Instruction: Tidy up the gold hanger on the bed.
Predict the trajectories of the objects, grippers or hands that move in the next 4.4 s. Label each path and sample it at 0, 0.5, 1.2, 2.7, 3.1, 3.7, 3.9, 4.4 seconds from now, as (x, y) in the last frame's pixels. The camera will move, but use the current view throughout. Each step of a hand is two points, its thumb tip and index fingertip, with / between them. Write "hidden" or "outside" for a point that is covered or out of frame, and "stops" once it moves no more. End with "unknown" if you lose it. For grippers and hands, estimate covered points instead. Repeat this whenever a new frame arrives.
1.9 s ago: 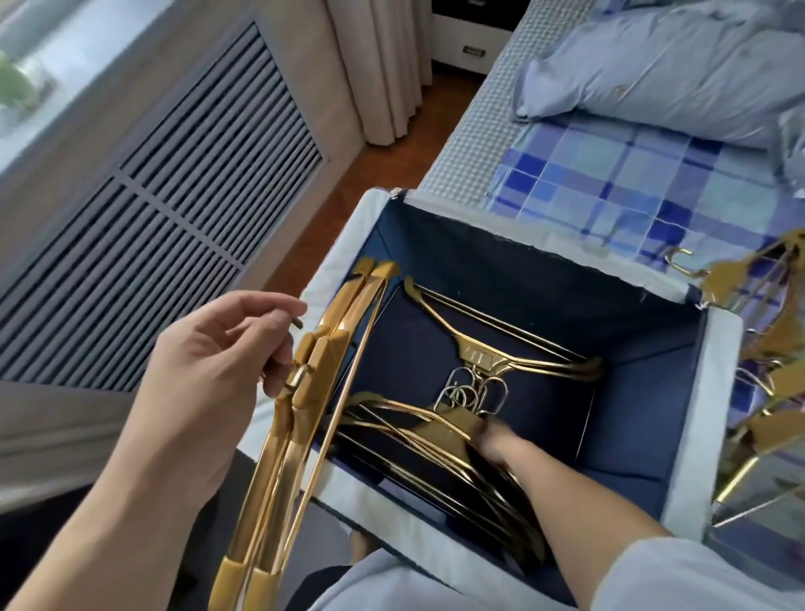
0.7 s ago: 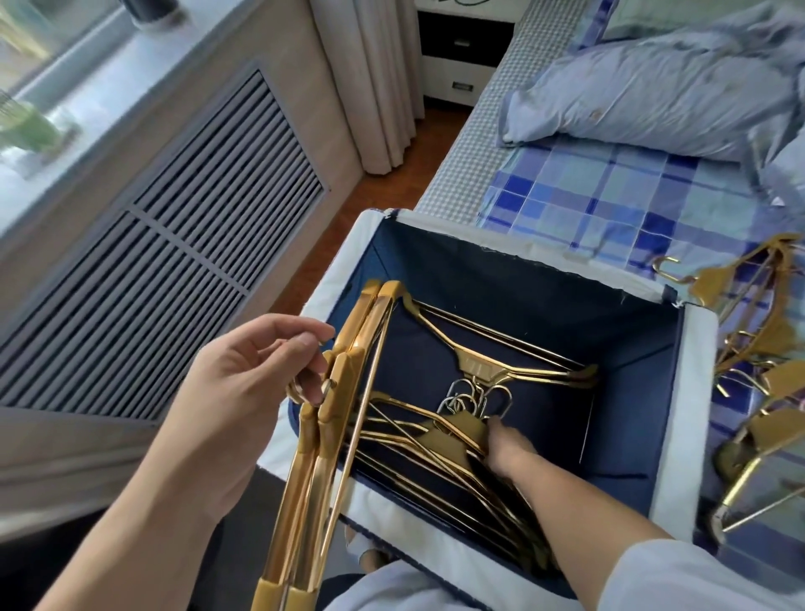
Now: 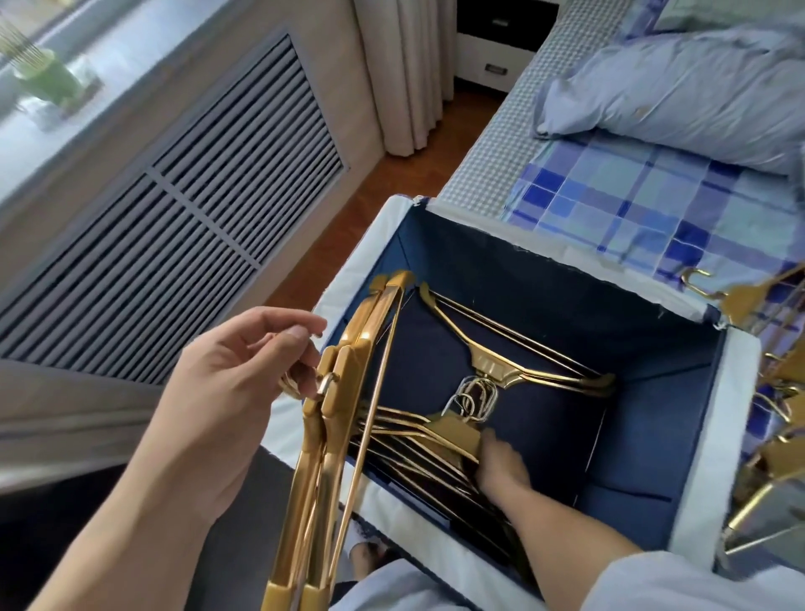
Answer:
bunch of gold hangers: (335, 409) (317, 406) (316, 405) (519, 395) (487, 393) (471, 292) (447, 316) (471, 400)
bunch of gold hangers: (448, 443) (452, 423) (458, 420) (448, 462) stops
left hand: (298, 334)/(328, 335) (274, 331)/(301, 332) (272, 325)/(296, 326) (500, 310)/(525, 297) (479, 369)/(487, 274) (418, 272)/(437, 283) (371, 333)/(390, 324) (402, 414)/(400, 408)
right hand: (487, 461)/(484, 444) (478, 443)/(487, 439) (473, 440)/(480, 445) (466, 410)/(497, 342) (504, 427)/(497, 398) (526, 275)/(497, 159) (424, 365)/(479, 270) (473, 447)/(477, 416)

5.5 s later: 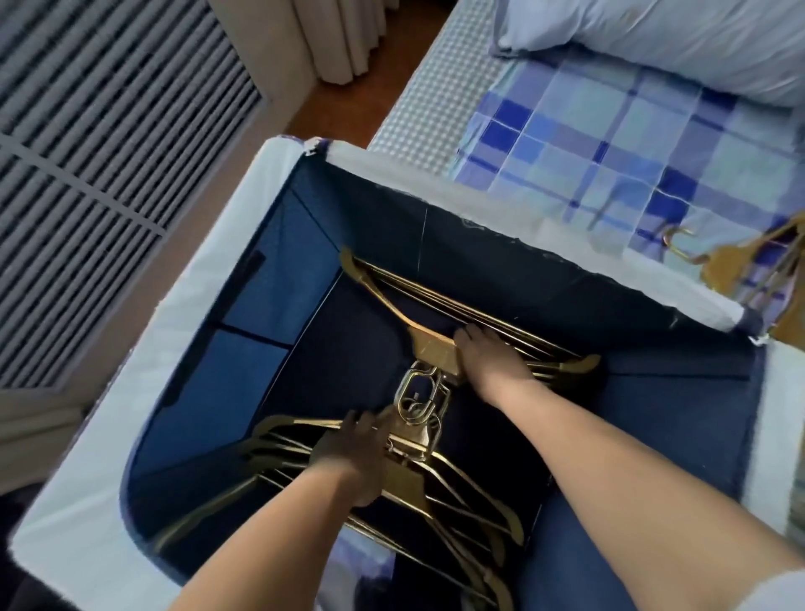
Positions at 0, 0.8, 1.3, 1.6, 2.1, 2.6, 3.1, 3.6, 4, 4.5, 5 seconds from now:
bunch of gold hangers: (443, 343) (442, 342) (442, 342) (440, 345) (446, 352) (450, 353) (451, 366) stops
bunch of gold hangers: (398, 454) (407, 455) (404, 464) (406, 467) (404, 452) (411, 462) stops
left hand: (366, 470)/(393, 405) (379, 431)/(390, 421) (381, 440)/(395, 440) (383, 443)/(399, 441) (376, 444)/(384, 403) (363, 486)/(405, 434) (369, 493)/(390, 457) outside unknown
right hand: (481, 372)/(459, 337) (479, 369)/(461, 342) (477, 369)/(462, 339) (477, 373)/(463, 343) (494, 390)/(473, 344) (494, 403)/(483, 330) (534, 455)/(523, 388) outside outside outside (760, 451)/outside

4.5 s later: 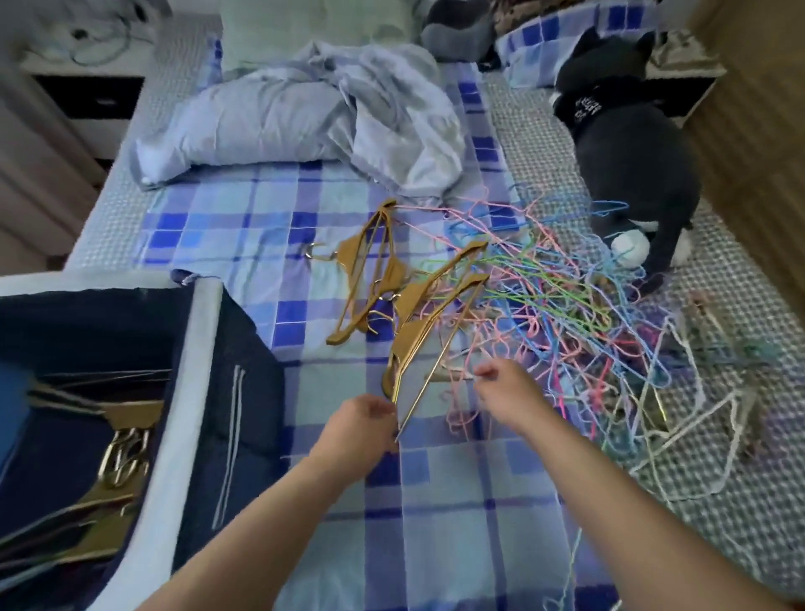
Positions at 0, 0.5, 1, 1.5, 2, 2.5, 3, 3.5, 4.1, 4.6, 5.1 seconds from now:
gold hanger: (415, 340) (411, 337) (423, 332) (505, 339) (671, 347) (604, 329) (526, 384) (509, 368) (517, 385) (495, 393) (476, 377)
gold hanger: (391, 275) (387, 275) (369, 265) (360, 233) (422, 68) (523, 320) (479, 328) (491, 314) (490, 321) (478, 336) (459, 331)
gold hanger: (413, 300) (413, 300) (413, 300) (357, 290) (397, 297) (338, 355) stops
left hand: (387, 416)/(398, 412) (361, 324)/(345, 304) (336, 321)/(339, 312) (296, 355)/(298, 324) (412, 297)/(404, 265) (486, 471)/(496, 452) (553, 522)/(505, 487) (480, 501)/(474, 490) (475, 500)/(472, 493) (458, 502)/(462, 501) (445, 483)/(446, 481)
right hand: (478, 386)/(469, 377) (389, 346)/(417, 319) (407, 349)/(425, 314) (467, 355)/(510, 310) (649, 380)/(645, 349) (596, 316)/(598, 279) (520, 340)/(512, 333) (577, 295)/(569, 292) (587, 220)/(559, 261) (517, 303)/(550, 306) (526, 263)/(525, 293)

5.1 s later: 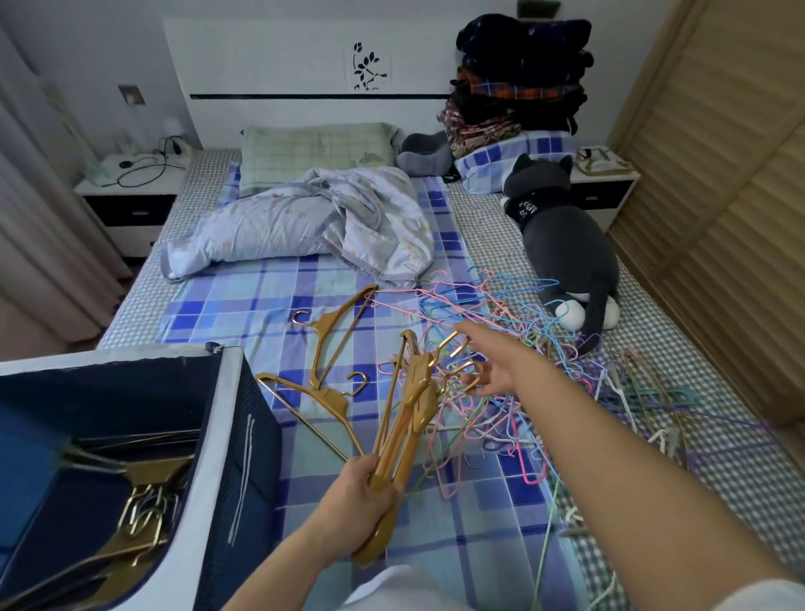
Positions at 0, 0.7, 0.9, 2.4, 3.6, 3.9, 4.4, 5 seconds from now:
gold hanger: (424, 407) (419, 430) (432, 415) (313, 522) (386, 451) (372, 453) (398, 368) (391, 360)
gold hanger: (415, 378) (409, 418) (412, 407) (298, 523) (373, 447) (359, 449) (388, 365) (384, 356)
gold hanger: (327, 404) (327, 404) (327, 404) (361, 351) (414, 450) (390, 448) (403, 361) (397, 357)
gold hanger: (330, 325) (330, 325) (330, 325) (330, 325) (330, 325) (330, 325) (330, 325) (338, 311)
left hand: (401, 479)/(402, 478) (393, 521)/(385, 515) (395, 522)/(380, 489) (316, 523)/(325, 526) (384, 424)/(393, 404) (390, 429)/(392, 396) (327, 372)/(328, 376) (332, 369)/(328, 372)
right hand: (450, 326)/(457, 347) (428, 358)/(427, 361) (420, 355)/(423, 344) (407, 352)/(414, 360) (449, 338)/(445, 360) (384, 395)/(370, 415) (389, 329)/(385, 328) (400, 328)/(394, 329)

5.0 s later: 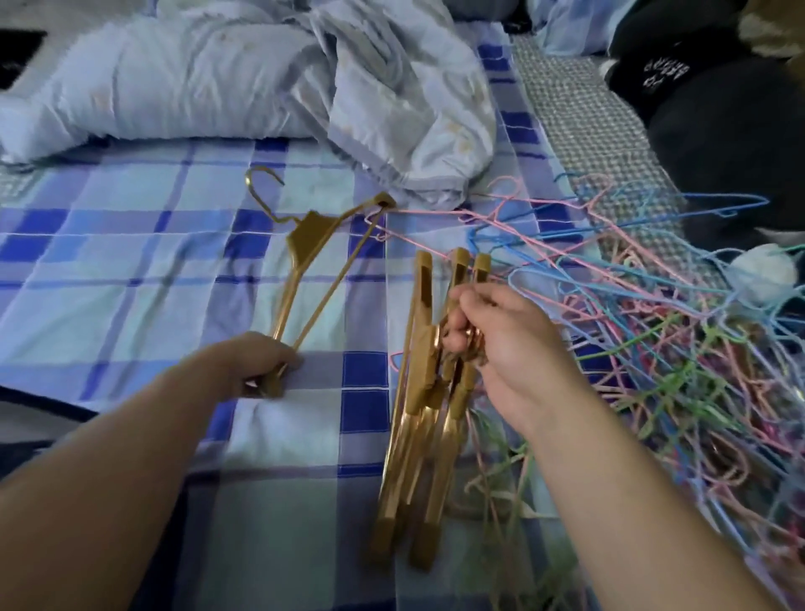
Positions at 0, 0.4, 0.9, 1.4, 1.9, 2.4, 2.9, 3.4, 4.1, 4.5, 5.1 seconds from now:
gold hanger: (436, 378) (686, 332) hidden hidden hidden hidden hidden hidden hidden hidden outside
gold hanger: (419, 365) (517, 320) hidden hidden hidden hidden hidden hidden hidden hidden hidden
gold hanger: (460, 384) (692, 367) hidden hidden hidden hidden hidden hidden hidden hidden outside
gold hanger: (314, 242) (206, 192) hidden hidden hidden hidden hidden hidden hidden hidden hidden
left hand: (300, 362)/(291, 368) (175, 370)/(163, 392) unknown
right hand: (462, 295)/(447, 297) (572, 216)/(543, 192) unknown

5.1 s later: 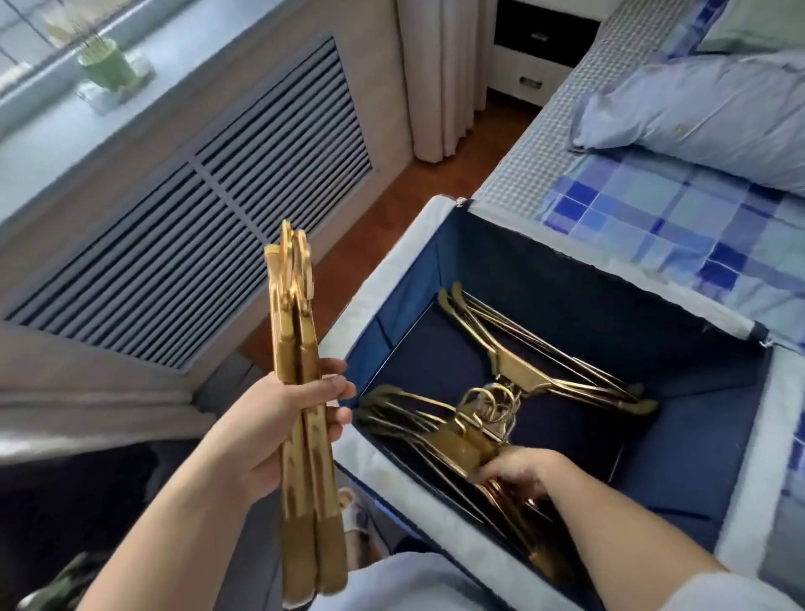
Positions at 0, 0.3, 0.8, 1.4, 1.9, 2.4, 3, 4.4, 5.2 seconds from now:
gold hanger: (309, 365) (320, 364) (340, 357) (559, 385) (530, 396) (439, 296) (491, 222) (529, 363) (490, 515)
gold hanger: (287, 363) (297, 361) (316, 352) (523, 372) (499, 387) (410, 316) (517, 215) (530, 371) (490, 520)
left hand: (352, 383)/(349, 367) (361, 380)/(358, 367) (379, 384)/(378, 368) (596, 462)/(588, 442) (483, 356)/(528, 304) (423, 148)/(455, 167) (447, 216)/(459, 218) (378, 423)/(365, 431) outside
right hand: (471, 493)/(480, 481) (482, 473)/(496, 430) (483, 438)/(495, 435) (497, 357)/(495, 332) (530, 412)/(497, 379) (504, 200)/(503, 173) (470, 288)/(477, 238) (565, 390)/(558, 359) outside

